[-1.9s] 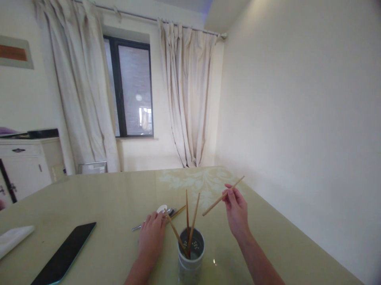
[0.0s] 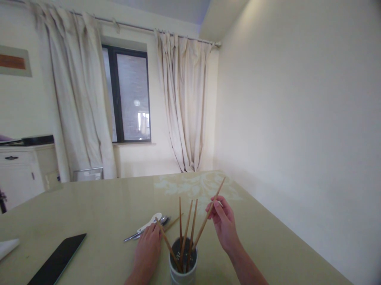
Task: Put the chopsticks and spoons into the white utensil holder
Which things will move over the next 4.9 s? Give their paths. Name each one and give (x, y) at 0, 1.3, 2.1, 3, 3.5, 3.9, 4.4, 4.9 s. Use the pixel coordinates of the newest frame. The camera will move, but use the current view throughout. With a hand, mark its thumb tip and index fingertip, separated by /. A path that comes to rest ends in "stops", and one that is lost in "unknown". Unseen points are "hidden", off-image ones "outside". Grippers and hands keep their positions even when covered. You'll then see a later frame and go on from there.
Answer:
large metal spoon: (149, 229) (149, 229) (149, 229) (172, 226) (179, 226) (181, 228) (186, 227) (194, 222)
wooden chopstick: (208, 216) (188, 233) hidden hidden hidden hidden hidden hidden
wooden chopstick: (169, 226) (197, 215) (201, 215) (197, 232) stops
left hand: (158, 233)/(163, 231) (168, 224)/(172, 223) (149, 228)/(152, 225) (165, 227)/(168, 231) (176, 229)/(179, 233) (175, 235)/(178, 240) (179, 234)/(180, 238) (148, 230)/(153, 221)
right hand: (215, 201)/(212, 202) (200, 207)/(197, 216) (200, 212)/(197, 219) (193, 212)/(190, 221) (189, 217)/(190, 218) (188, 220)/(188, 218) (189, 217)/(188, 221) (200, 208)/(198, 210)

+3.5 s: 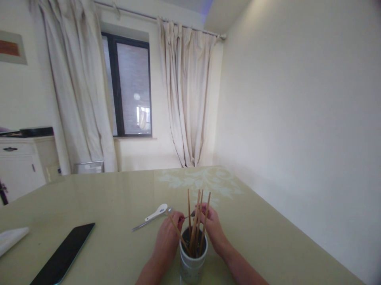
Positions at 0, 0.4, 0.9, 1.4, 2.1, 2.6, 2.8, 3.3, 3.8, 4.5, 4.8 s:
white ceramic spoon: (158, 211) (158, 211) (158, 211) (158, 211) (158, 211) (158, 211) (162, 214) (159, 204) (150, 204) (171, 214) (203, 201)
large metal spoon: (187, 216) (189, 218) (194, 217) (201, 213) (202, 205) (190, 221) (188, 227) hidden hidden hidden (205, 238)
wooden chopstick: (180, 235) (180, 235) (180, 235) (180, 235) (180, 235) (180, 235) (175, 228) (172, 213) (180, 206) (183, 217) (185, 224)
left hand: (181, 219)/(184, 223) (180, 225)/(183, 229) (184, 224)/(185, 228) (154, 220)/(157, 213) (154, 219)/(157, 219) (155, 219)/(158, 219) (155, 217)/(158, 220) (155, 210)/(156, 205) (148, 207)/(148, 205) (168, 221)/(170, 214) (185, 234)/(191, 224)
right hand: (196, 209)/(195, 210) (194, 211)/(193, 210) (196, 208)/(194, 212) (205, 200)/(203, 202) (193, 192)/(187, 193) (180, 221)/(177, 225) (179, 231)/(180, 235) (166, 217)/(170, 219) (177, 210)/(171, 197) (171, 212)/(170, 214) (214, 189)/(210, 190)

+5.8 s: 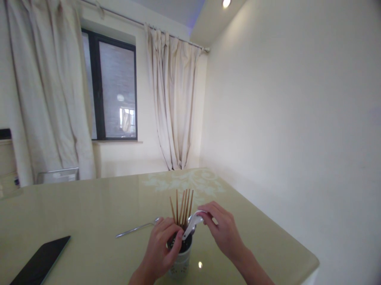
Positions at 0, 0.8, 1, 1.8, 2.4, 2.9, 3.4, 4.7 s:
white utensil holder: (180, 260) (180, 260) (180, 260) (180, 260) (180, 260) (180, 260) (186, 247) hidden
white ceramic spoon: (193, 223) (188, 231) (187, 238) (186, 243) stops
slim metal spoon: (140, 227) (140, 227) (150, 222) (161, 216) (177, 217) (211, 182) stops
left hand: (181, 230)/(182, 239) (159, 216)/(161, 227) (145, 217)/(146, 213) (155, 220)/(156, 217) (167, 222)/(174, 220) (169, 228)/(174, 213) (189, 257)/(186, 217) (177, 239)/(178, 221)
right hand: (200, 212)/(197, 213) (191, 220)/(187, 219) (183, 231)/(183, 230) (168, 217)/(168, 202) (175, 204)/(174, 209) (207, 194)/(200, 197) (197, 205)/(186, 215) unknown

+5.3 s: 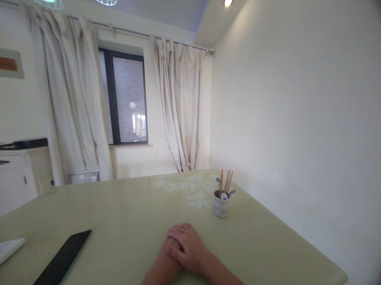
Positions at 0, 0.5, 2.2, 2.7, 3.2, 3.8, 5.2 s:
white utensil holder: (221, 205) (221, 205) (221, 205) (199, 216) (177, 237) (177, 242) (177, 242)
slim metal spoon: (218, 184) (218, 184) (218, 184) (218, 184) (218, 184) (174, 212) (177, 215)
bundle of wooden chopsticks: (226, 183) (226, 183) (226, 183) (226, 183) (226, 183) (226, 183) (184, 207)
right hand: (167, 253)/(165, 239) (168, 251)/(167, 228) (215, 199)/(225, 197) (192, 215)/(201, 201) (172, 249)/(177, 211) (189, 219)/(178, 215) (177, 181)/(173, 200)

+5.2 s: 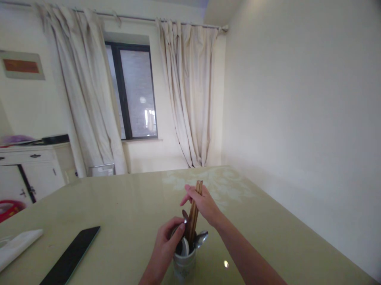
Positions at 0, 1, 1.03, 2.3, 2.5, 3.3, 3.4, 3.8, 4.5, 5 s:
slim metal spoon: (186, 219) (193, 219) (193, 219) (192, 222) (195, 225) (189, 197) (188, 191) (178, 205) (161, 212) (158, 215)
bundle of wooden chopsticks: (194, 211) (197, 199) (196, 200) (167, 215) (169, 219) stops
left hand: (186, 224)/(187, 226) (180, 221)/(186, 220) (179, 220)/(185, 220) (160, 223)/(161, 221) (161, 225)/(162, 220) (165, 225)/(165, 216) (165, 224)/(166, 214) (167, 218)/(172, 206) (153, 218)/(158, 216) (150, 219)/(154, 218)
right hand: (185, 183)/(181, 204) (203, 175)/(193, 191) (202, 176)/(192, 192) (187, 213)/(191, 208) (194, 218)/(195, 218) (205, 174)/(204, 179) (202, 176)/(202, 180) (186, 194)/(183, 197) (199, 252)/(194, 222) (197, 237)/(192, 229)

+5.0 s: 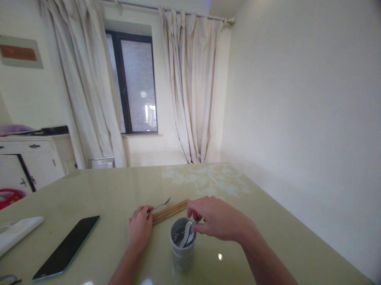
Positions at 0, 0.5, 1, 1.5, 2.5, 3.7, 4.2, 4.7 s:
white ceramic spoon: (187, 234) (187, 234) (187, 234) (187, 234) (187, 235) (173, 208) (162, 206) (162, 206)
large metal spoon: (193, 230) (188, 225) (185, 198) (169, 195) (161, 208) (158, 201) stops
slim metal spoon: (157, 207) (158, 210) (140, 221) stops
left hand: (148, 211)/(152, 210) (149, 212)/(153, 211) (150, 207)/(153, 205) (167, 210)/(168, 198) (153, 212)/(157, 214) (164, 214)/(170, 208) (157, 213)/(162, 211) (152, 211)/(156, 211)
right hand: (195, 228)/(190, 221) (195, 212)/(193, 219) (205, 182)/(201, 184) (181, 195)/(178, 196) (193, 226)/(187, 214) (179, 203)/(177, 204) (178, 211)/(176, 200) (176, 215)/(173, 207)

